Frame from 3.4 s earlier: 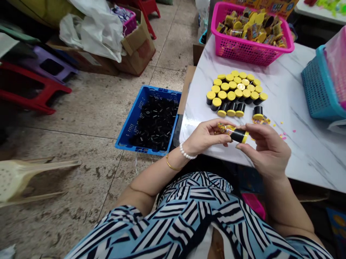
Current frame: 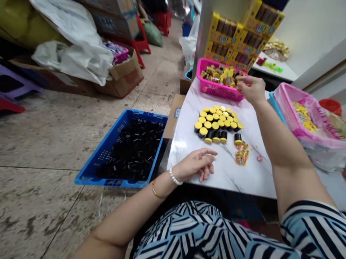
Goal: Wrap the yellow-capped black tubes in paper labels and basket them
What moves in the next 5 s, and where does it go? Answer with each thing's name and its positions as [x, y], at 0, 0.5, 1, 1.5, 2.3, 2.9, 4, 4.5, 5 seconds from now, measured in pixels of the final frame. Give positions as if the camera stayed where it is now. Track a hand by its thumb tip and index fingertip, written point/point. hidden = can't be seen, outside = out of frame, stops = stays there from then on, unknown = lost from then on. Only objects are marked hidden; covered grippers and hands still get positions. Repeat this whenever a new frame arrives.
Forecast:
yellow printed label sleeve: hidden hidden [239, 159] [239, 159] [237, 164] [219, 168] [220, 166] [221, 167] [211, 166]
left hand: [217, 157]/[217, 156] [222, 167]/[220, 165] [225, 163]/[221, 162] [226, 162]/[221, 165] [230, 166]/[224, 168] [215, 158]/[212, 165] [216, 169]/[213, 169] [214, 169]/[212, 170] [214, 169]/[212, 167]
right hand: [238, 82]/[236, 81] [235, 146]/[235, 136] [241, 159]/[241, 160] [242, 159]/[242, 158] [239, 166]/[238, 162] [223, 162]/[221, 172] [223, 164]/[220, 168] [224, 164]/[221, 170] [213, 170]/[211, 174]

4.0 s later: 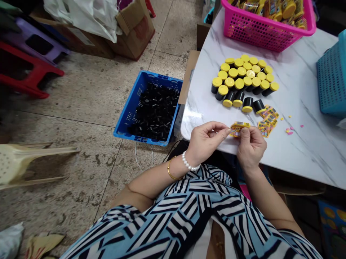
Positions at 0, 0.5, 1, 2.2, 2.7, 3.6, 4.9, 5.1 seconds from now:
black tube with yellow cap: [248, 104] [248, 104] [248, 104] [241, 119] [236, 124] [229, 126] hidden hidden
yellow printed label sleeve: [239, 129] [239, 131] [228, 128] [223, 118] [225, 120] [226, 125] hidden hidden
left hand: [235, 131]/[230, 132] [232, 130]/[229, 132] [232, 131]/[228, 130] [225, 114]/[223, 117] [226, 115]/[224, 118] [234, 132]/[234, 114] [229, 116]/[226, 118] [228, 116]/[226, 119]
right hand: [243, 128]/[239, 132] [244, 128]/[239, 135] [230, 134]/[227, 137] [244, 123]/[246, 112] [238, 130]/[237, 117] [237, 135]/[241, 124] unknown

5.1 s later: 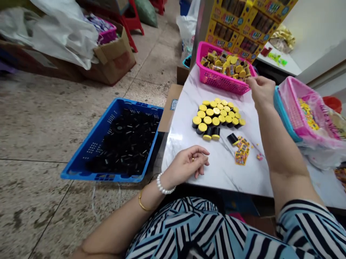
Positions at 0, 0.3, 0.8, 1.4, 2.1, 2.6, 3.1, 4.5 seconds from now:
black tube with yellow cap: [233, 139] [233, 139] [233, 139] [233, 139] [233, 139] [234, 139] [230, 161] [221, 167]
yellow printed label sleeve: hidden hidden [241, 159] [220, 171] [219, 171] [205, 162] [206, 160] [211, 167]
left hand: [210, 156]/[208, 155] [212, 160]/[210, 157] [219, 163]/[214, 162] [220, 173]/[217, 176] [219, 174]/[216, 170] [204, 161]/[203, 160] [204, 159]/[203, 158] [216, 173]/[214, 162]
right hand: [249, 84]/[246, 90] [245, 143]/[247, 140] [246, 158]/[245, 160] [225, 170]/[221, 168] [223, 168]/[219, 175] [229, 145]/[234, 137] [231, 171]/[231, 152] [220, 177]/[221, 162]

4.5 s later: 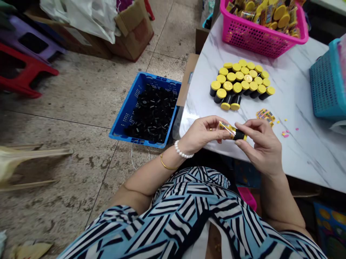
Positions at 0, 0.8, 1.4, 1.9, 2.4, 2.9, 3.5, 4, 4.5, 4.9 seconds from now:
black tube with yellow cap: [238, 134] [230, 135] [227, 132] [233, 134] [277, 51] hidden hidden hidden hidden hidden
yellow printed label sleeve: [227, 130] [228, 134] [225, 131] [232, 133] [277, 49] hidden hidden hidden hidden hidden
black tube with yellow cap: [236, 102] [236, 102] [236, 102] [236, 102] [236, 102] [236, 102] [252, 115] [248, 123] stops
yellow printed label sleeve: hidden hidden hidden hidden hidden hidden hidden [260, 133] [246, 141] [234, 140]
left hand: [232, 134]/[230, 127] [237, 140]/[234, 130] [235, 135]/[230, 130] [236, 122]/[232, 132] [231, 120]/[231, 113] [234, 121]/[232, 120] [236, 132]/[234, 130] [242, 139]/[237, 137] [246, 144]/[239, 141] [233, 134]/[227, 141]
right hand: [236, 142]/[239, 125] [234, 144]/[237, 133] [230, 140]/[233, 130] [236, 135]/[237, 129] [279, 47]/[286, 47] [277, 57]/[275, 59] [249, 111]/[249, 109] [264, 132]/[262, 132] [249, 148]/[249, 145] [238, 137]/[233, 144]

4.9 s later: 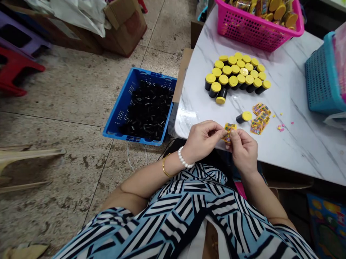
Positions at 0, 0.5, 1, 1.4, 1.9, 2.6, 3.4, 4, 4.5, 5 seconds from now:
black tube with yellow cap: [244, 117] [244, 117] [244, 117] [244, 117] [252, 129] [238, 133] [226, 130] [228, 127] [231, 127] [231, 129]
yellow printed label sleeve: [230, 134] [231, 133] [222, 129] [221, 133] [225, 127] [226, 127] [224, 128] [226, 125] [229, 125] [229, 126]
left hand: [228, 128]/[223, 136] [222, 128]/[225, 129] [223, 132]/[220, 129] [219, 131]/[218, 130] [221, 125]/[218, 127] [224, 122]/[221, 125] [236, 140]/[234, 127] [236, 126]/[229, 123] [236, 131]/[235, 125] [236, 117]/[230, 126]
right hand: [233, 131]/[229, 139] [236, 131]/[229, 142] [221, 134]/[222, 146] [239, 120]/[242, 112] [260, 135]/[258, 121] [237, 141]/[246, 128] [231, 139]/[238, 128] [230, 137]/[237, 128] [238, 128]/[235, 126] [236, 132]/[239, 127]

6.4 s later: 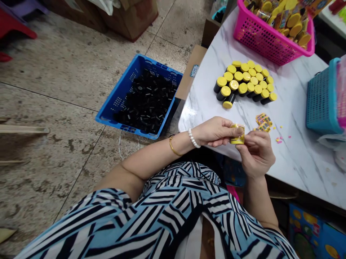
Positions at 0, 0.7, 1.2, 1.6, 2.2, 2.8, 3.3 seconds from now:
black tube with yellow cap: [237, 136] [235, 131] [238, 133] [237, 131] [239, 133] [235, 127] [232, 129]
yellow printed label sleeve: [237, 134] [235, 129] [238, 132] [236, 130] [238, 131] [233, 125] [231, 127]
left hand: [250, 130]/[234, 137] [248, 121]/[232, 136] [248, 125]/[237, 130] [244, 138]/[244, 127] [248, 131]/[238, 132] [243, 116]/[235, 128] [242, 115]/[233, 130]
right hand: [237, 143]/[243, 138] [232, 141]/[235, 138] [235, 141]/[249, 134] [243, 134]/[241, 131] [243, 138]/[244, 134] [241, 127]/[241, 123] [237, 130]/[238, 126]

